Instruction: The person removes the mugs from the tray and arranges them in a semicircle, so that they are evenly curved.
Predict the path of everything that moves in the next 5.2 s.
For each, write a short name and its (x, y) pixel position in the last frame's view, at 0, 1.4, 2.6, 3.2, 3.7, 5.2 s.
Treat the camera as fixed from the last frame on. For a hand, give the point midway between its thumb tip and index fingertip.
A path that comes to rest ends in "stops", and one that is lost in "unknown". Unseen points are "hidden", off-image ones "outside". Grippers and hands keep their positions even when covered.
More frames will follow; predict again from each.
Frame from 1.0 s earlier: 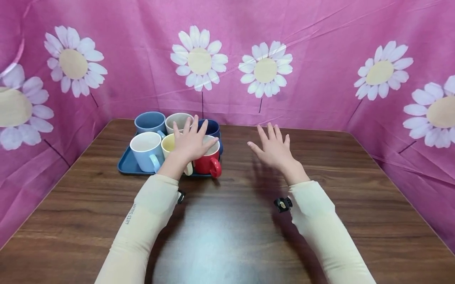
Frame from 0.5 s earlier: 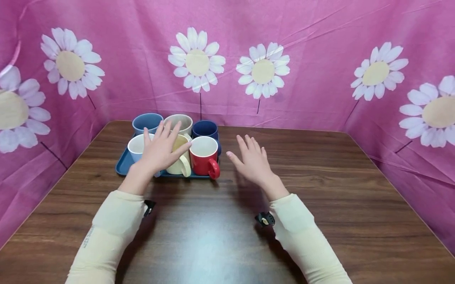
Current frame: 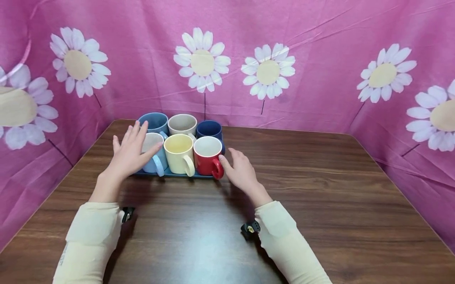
red mug: (208, 156) (208, 156) (207, 157) (212, 157) (230, 165) (288, 135)
left hand: (155, 132) (130, 157) unknown
right hand: (228, 153) (216, 166) (217, 164) (225, 166) (248, 174) (301, 139)

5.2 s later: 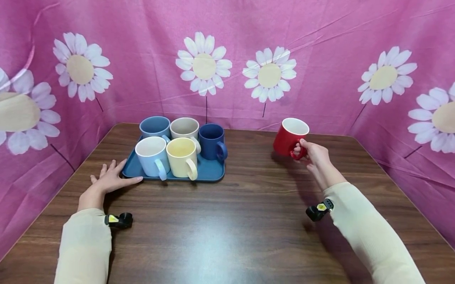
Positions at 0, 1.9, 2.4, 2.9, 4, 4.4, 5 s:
right hand: (304, 141) (305, 135) (305, 135) (307, 137) (299, 150) (278, 151) (244, 156)

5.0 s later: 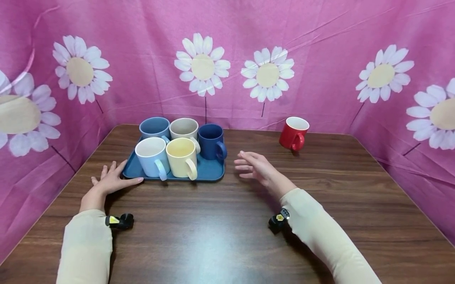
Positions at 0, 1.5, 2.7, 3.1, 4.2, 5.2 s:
pale yellow mug: (181, 158) (181, 158) (193, 162) (217, 166) hidden (274, 135)
right hand: (243, 155) (187, 166) (202, 175) (229, 182) unknown

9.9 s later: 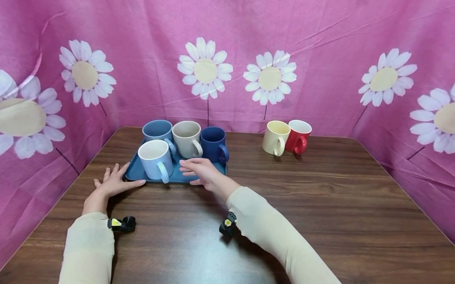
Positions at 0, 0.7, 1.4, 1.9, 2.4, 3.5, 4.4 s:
light blue mug with white interior: (156, 160) (156, 160) (155, 160) (156, 160) (159, 160) (201, 175) (242, 165)
right hand: (183, 164) (165, 164) (158, 168) (160, 170) (164, 171) (216, 188) (258, 178)

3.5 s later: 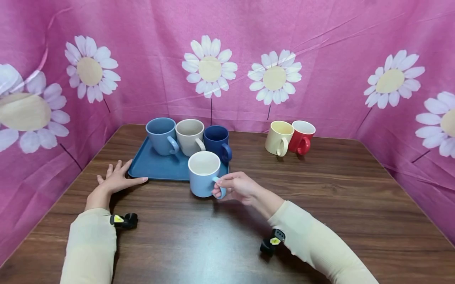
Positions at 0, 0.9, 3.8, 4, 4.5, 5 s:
light blue mug with white interior: (204, 174) (245, 165) (262, 144) stops
right hand: (219, 187) (262, 178) (441, 104) (440, 106) unknown

